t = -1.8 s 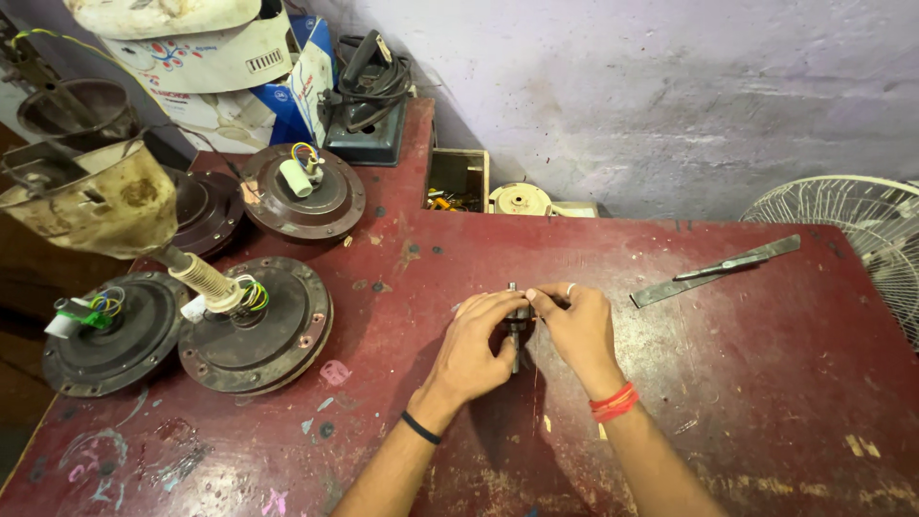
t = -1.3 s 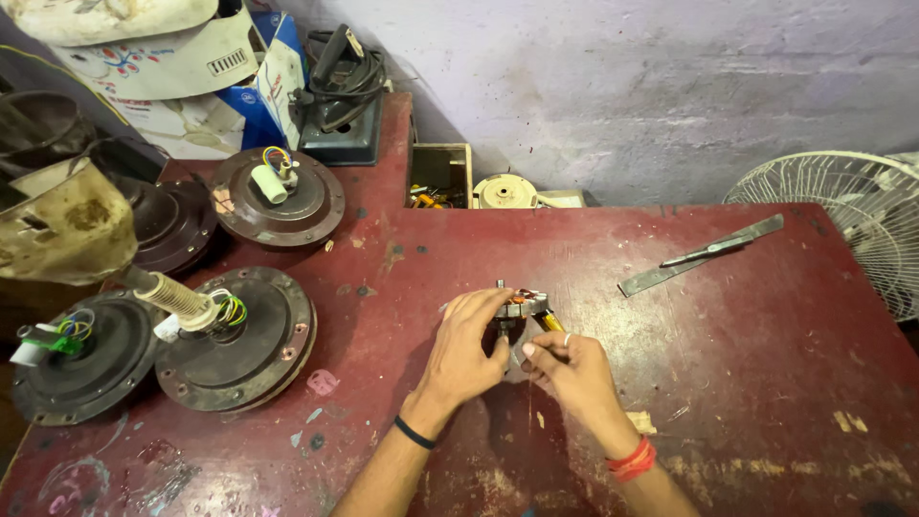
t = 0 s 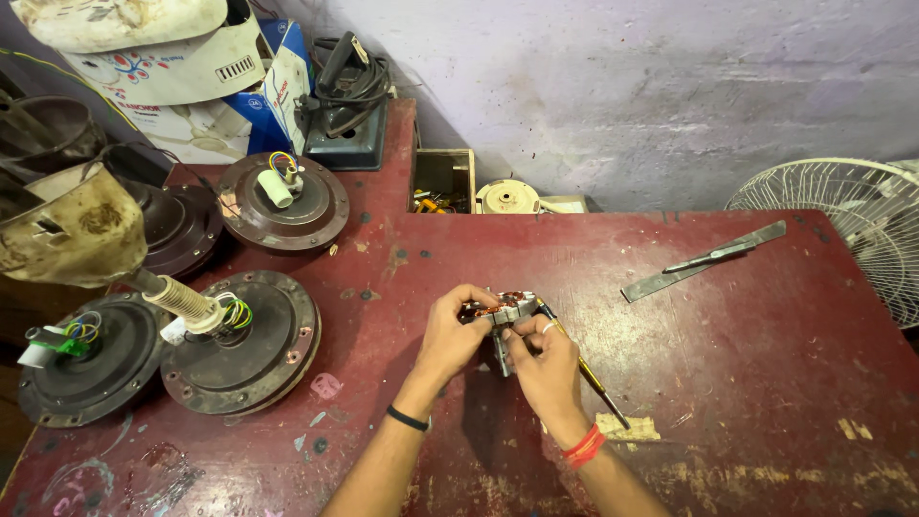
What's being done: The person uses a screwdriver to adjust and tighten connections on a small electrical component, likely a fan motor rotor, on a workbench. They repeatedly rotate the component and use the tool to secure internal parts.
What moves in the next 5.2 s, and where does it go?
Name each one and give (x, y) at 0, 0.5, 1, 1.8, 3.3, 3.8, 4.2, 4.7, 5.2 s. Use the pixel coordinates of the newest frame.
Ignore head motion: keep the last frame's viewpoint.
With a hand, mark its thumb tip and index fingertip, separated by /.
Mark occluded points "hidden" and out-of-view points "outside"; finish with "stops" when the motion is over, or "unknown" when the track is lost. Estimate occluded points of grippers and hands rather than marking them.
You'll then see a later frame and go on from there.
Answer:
copper-wound fan stator with shaft: (501, 313) (502, 314) (504, 314) (503, 316) (509, 321) (507, 320) (502, 298) (479, 264) (480, 261)
thin copper wire: hidden hidden hidden (504, 417) (509, 429) (508, 417) (498, 421) (472, 359) hidden
left hand: (484, 320)/(492, 306) (482, 326)/(493, 306) (498, 330)/(495, 306) (500, 330)/(498, 306) (508, 334)/(506, 307) (507, 334)/(505, 308) (502, 310)/(499, 284) (470, 243)/(466, 230) (469, 237)/(472, 220)
right hand: (508, 332)/(511, 337) (506, 329)/(506, 335) (509, 334)/(509, 333) (517, 366)/(520, 365) outside (507, 356)/(502, 363) (506, 512)/(509, 492) (527, 266)/(532, 249) (505, 227)/(505, 219)

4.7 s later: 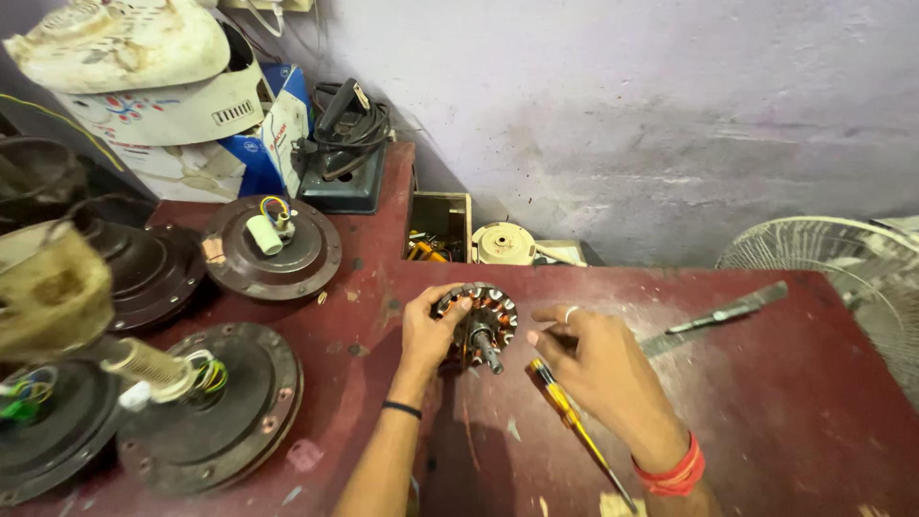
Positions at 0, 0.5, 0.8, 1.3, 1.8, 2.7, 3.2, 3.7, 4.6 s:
left hand: (468, 302)/(464, 287) (467, 296)/(471, 278) (469, 293)/(466, 265) (472, 298)/(469, 273) (471, 297)/(471, 276) (478, 304)/(475, 288) stops
right hand: (531, 335)/(535, 315) (506, 287)/(505, 279) (481, 291)/(477, 269) (480, 302)/(479, 292) (467, 307)/(458, 302) (489, 282)/(489, 280) (502, 284)/(503, 284) (496, 292)/(494, 286) (492, 293)/(493, 287)

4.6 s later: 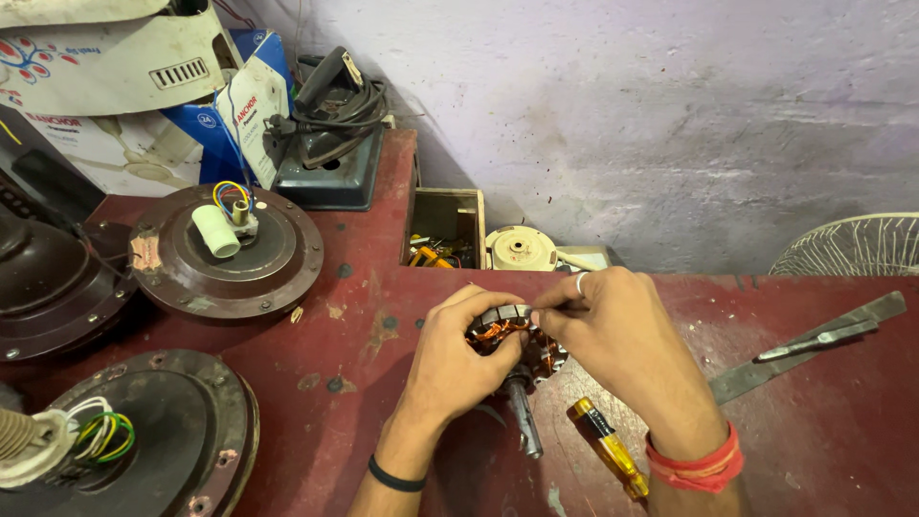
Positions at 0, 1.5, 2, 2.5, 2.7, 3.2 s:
thin copper wire: hidden hidden (527, 460) (526, 476) (471, 456) hidden
left hand: (518, 336)/(516, 304) (512, 317)/(511, 290) (502, 314)/(507, 291) (495, 311)/(504, 290) (492, 314)/(511, 305) (478, 334)/(522, 321)
right hand: (547, 316)/(545, 306) (571, 305)/(565, 280) (525, 316)/(521, 299) (536, 353)/(514, 327) (510, 349)/(515, 340) (451, 469)/(467, 467)

